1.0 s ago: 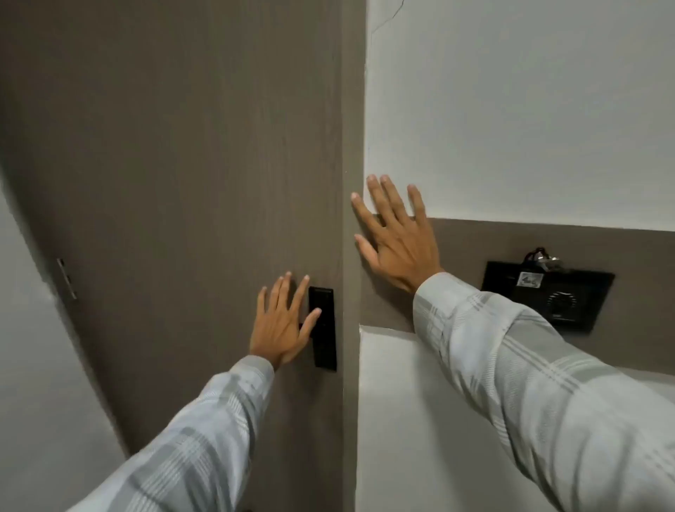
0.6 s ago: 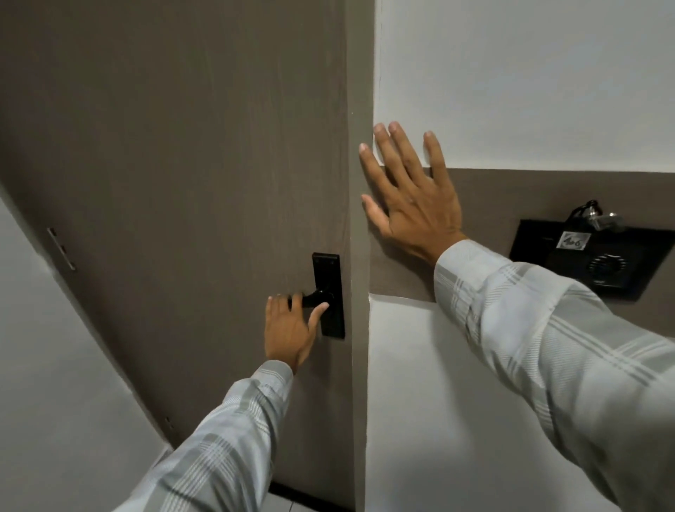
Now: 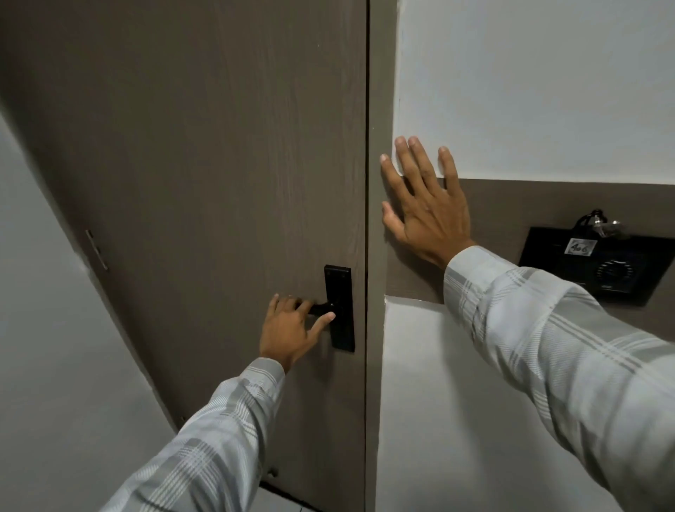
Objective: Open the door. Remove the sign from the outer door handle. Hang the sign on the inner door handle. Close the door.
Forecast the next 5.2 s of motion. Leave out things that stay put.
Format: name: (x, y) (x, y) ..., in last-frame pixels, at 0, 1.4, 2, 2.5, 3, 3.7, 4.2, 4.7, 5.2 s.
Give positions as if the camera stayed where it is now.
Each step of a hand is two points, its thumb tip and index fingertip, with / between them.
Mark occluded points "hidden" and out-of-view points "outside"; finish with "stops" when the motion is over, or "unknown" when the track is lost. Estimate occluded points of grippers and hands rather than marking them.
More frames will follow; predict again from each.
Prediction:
brown wooden door with black handle: (227, 222) (162, 237) (127, 252) (215, 448) (215, 448) (215, 448) (215, 448) (215, 448) (139, 209)
white do-not-disturb door hanger sign: hidden (272, 365) (279, 373) outside outside outside hidden hidden hidden
left hand: (331, 314)/(313, 308) (262, 356)/(208, 302) (274, 411)/(231, 359) (518, 499)/outside outside outside outside/(615, 504) outside/(191, 463) (276, 415)/(218, 360)
right hand: (385, 199)/(389, 150) (277, 386)/(287, 346) (289, 380)/(297, 387) (559, 482)/(531, 504) outside outside outside (284, 359)/(284, 295) (215, 318)/(202, 253)

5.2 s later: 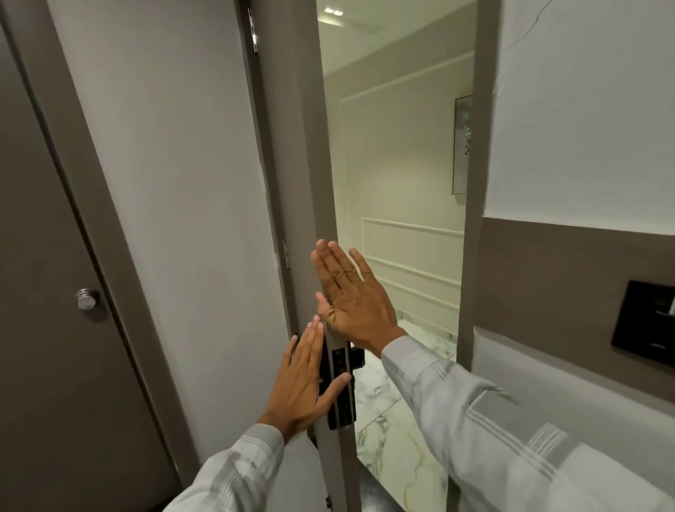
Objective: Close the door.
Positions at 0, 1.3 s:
brown wooden door with black handle: (308, 227) (359, 224)
left hand: (346, 370)/(321, 322) (441, 309)/(438, 278)
right hand: (322, 290)/(319, 247) (438, 238)/(462, 226)

